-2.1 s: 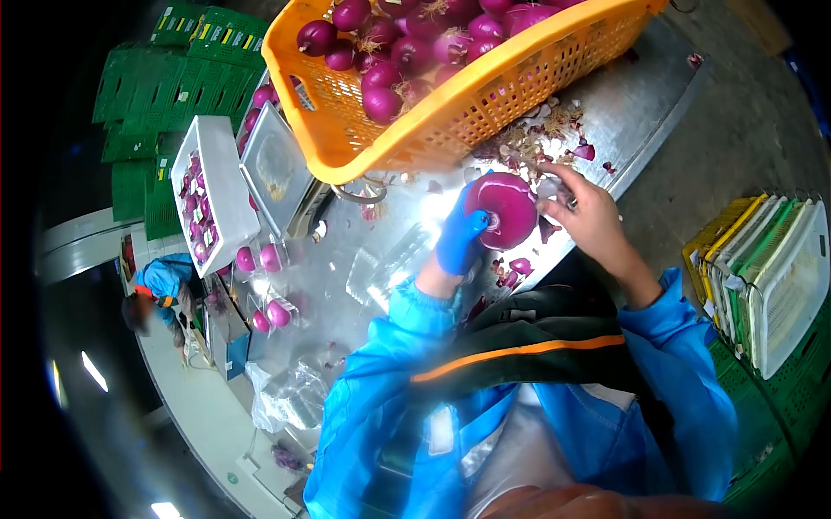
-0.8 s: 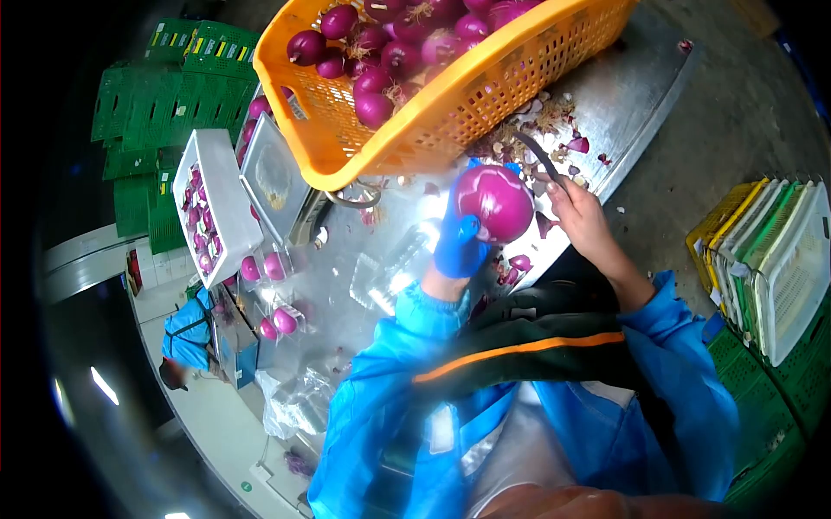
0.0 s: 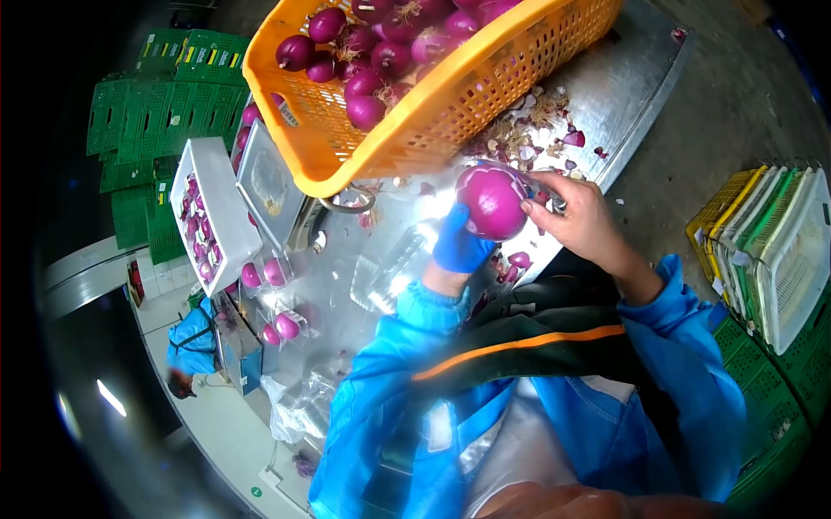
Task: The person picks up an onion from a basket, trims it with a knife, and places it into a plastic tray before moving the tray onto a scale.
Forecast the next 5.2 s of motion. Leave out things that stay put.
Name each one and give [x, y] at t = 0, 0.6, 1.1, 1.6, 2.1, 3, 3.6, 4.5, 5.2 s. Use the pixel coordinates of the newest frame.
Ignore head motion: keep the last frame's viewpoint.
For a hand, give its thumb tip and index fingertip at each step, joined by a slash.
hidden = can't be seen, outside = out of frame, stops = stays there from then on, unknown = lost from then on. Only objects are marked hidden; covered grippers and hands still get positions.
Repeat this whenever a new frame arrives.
large red onion: [493, 201] [499, 209] [483, 197] [483, 205] [485, 204] [476, 196] [486, 204] [477, 197] [495, 212]
curved metal knife: [543, 191] [541, 153] [525, 190] [530, 206] [527, 184] [523, 188] [527, 168] [527, 197] [532, 163]
left hand: [460, 205]/[488, 180] [484, 206]/[490, 173] [475, 202]/[476, 169] [479, 204]/[484, 172] [493, 203]/[469, 170] [485, 198]/[453, 169] [492, 207]/[464, 172] [473, 202]/[472, 164] [493, 223]/[482, 173]
right hand: [524, 208]/[523, 177] [536, 188]/[540, 146] [540, 206]/[537, 182] [565, 207]/[554, 175] [541, 205]/[538, 189] [547, 207]/[541, 175] [516, 204]/[520, 174] [553, 210]/[544, 178] [529, 194]/[529, 162]

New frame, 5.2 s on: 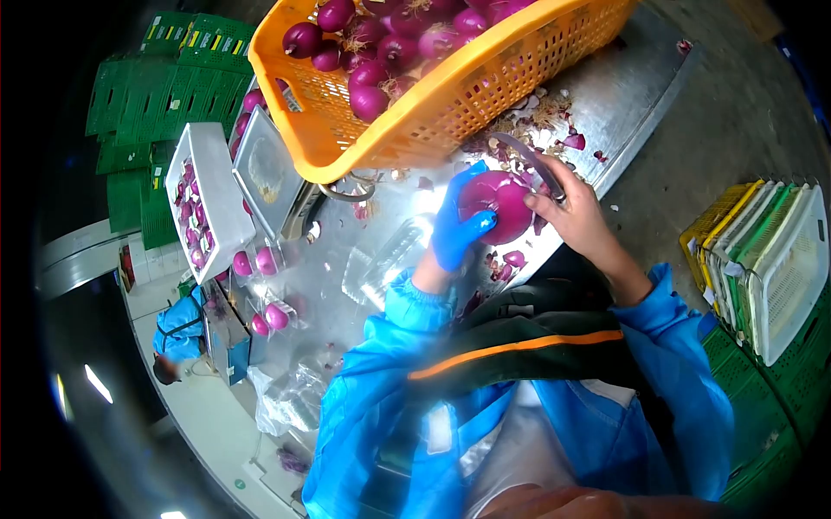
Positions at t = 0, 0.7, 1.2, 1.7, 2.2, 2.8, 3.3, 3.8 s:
large red onion: [495, 208] [493, 207] [491, 201] [485, 203] [488, 210] [489, 211] [506, 234] [501, 215]
curved metal knife: [534, 161] [527, 170] [527, 177] [527, 206] [523, 203] [531, 168] [518, 179] [526, 182]
left hand: [493, 218]/[483, 168] [474, 205]/[488, 173] [484, 207]/[475, 166] [473, 196]/[478, 167] [495, 221]/[482, 173] [490, 212]/[477, 172] [508, 251]/[499, 190] [489, 212]/[490, 176]
right hand: [530, 192]/[531, 160] [528, 206]/[524, 184] [544, 191]/[543, 171] [554, 215]/[546, 183] [558, 207]/[546, 179] [524, 195]/[525, 177] [530, 198]/[534, 179] [524, 210]/[524, 187]

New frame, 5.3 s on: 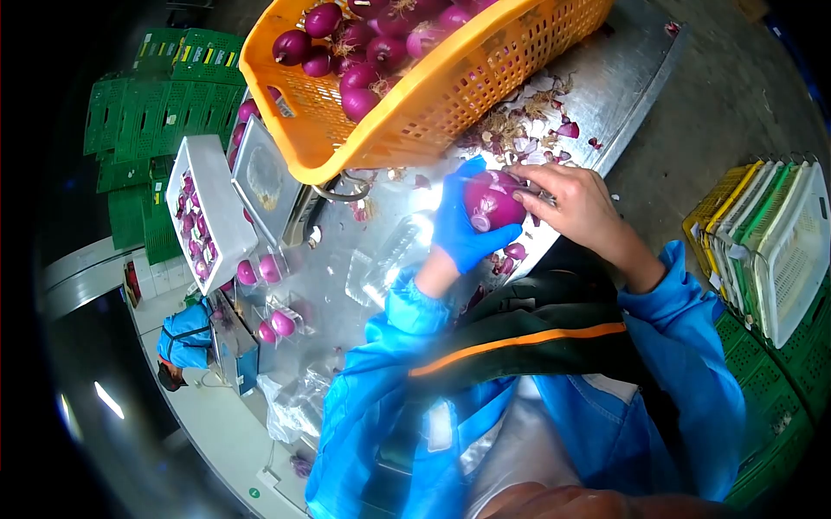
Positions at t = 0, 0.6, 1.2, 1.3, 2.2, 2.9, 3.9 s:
large red onion: [496, 204] [484, 195] [500, 211] [494, 209] [502, 228] [494, 215] [327, 295]
curved metal knife: [530, 188] [540, 158] [549, 163] [547, 150] [545, 160] [546, 156] [472, 198]
left hand: [516, 231]/[477, 166] [483, 214]/[477, 155] [463, 196]/[502, 176] [463, 189]/[498, 170] [480, 218]/[499, 175] [454, 193]/[490, 179] [345, 288]/[309, 289]
right hand: [522, 200]/[518, 171] [539, 176]/[550, 159] [540, 170]/[549, 158] [536, 176]/[544, 155] [525, 214]/[528, 197] [522, 204]/[515, 190] [468, 236]/[459, 233]

